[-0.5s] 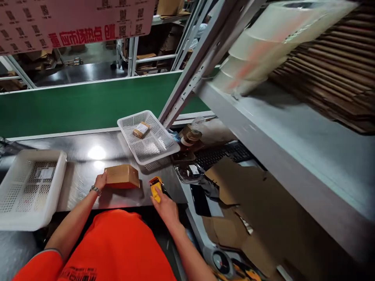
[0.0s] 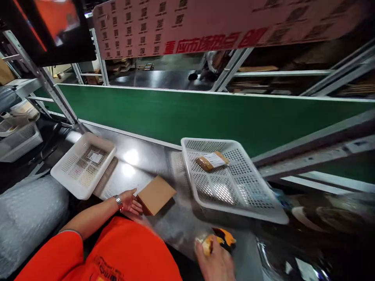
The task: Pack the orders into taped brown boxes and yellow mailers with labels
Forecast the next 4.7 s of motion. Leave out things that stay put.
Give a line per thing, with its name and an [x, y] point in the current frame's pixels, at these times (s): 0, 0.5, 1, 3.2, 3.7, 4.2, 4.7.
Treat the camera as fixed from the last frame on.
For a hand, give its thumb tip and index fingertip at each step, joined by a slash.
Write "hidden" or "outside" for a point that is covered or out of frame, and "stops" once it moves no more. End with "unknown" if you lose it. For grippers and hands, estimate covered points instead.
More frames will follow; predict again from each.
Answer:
small brown cardboard box: [156, 196] [154, 191] [150, 188] outside stops
white shipping label: [95, 157] [95, 156] [95, 155] hidden hidden outside hidden
right hand: [196, 237]/[205, 230] [143, 199]/[148, 188] [145, 202]/[148, 190] unknown

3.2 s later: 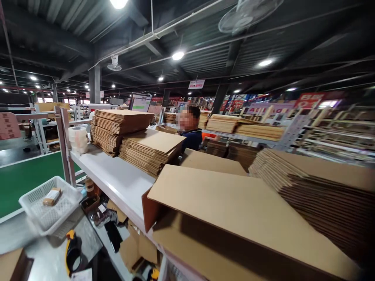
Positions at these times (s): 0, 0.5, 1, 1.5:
white shipping label: hidden hidden [101, 276] [104, 261]

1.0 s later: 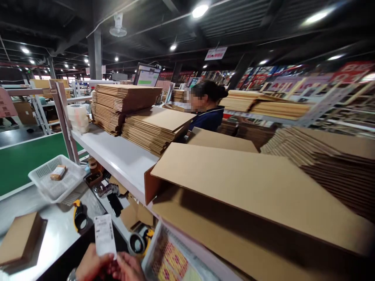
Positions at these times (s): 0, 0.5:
white shipping label: [105, 236] [108, 226]
left hand: [116, 252]/[111, 262] [118, 245]/[113, 252]
right hand: [117, 252]/[112, 258] [120, 245]/[116, 251]

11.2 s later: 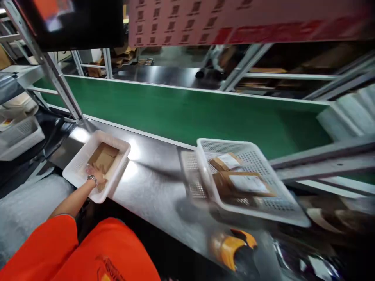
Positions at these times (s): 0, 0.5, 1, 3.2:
brown folding carton: [104, 158] [114, 164] [123, 170] [180, 207]
left hand: [106, 182]/[101, 166] [114, 188]/[116, 174] [115, 176]/[111, 174] [180, 205]/[172, 182]

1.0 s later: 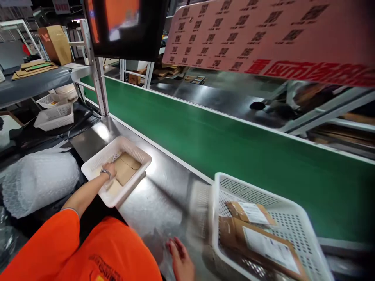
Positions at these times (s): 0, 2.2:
brown folding carton: [125, 167] [167, 222]
left hand: [117, 170]/[114, 166] [168, 222]/[169, 197]
right hand: [171, 240]/[172, 238] [188, 233]/[181, 225]

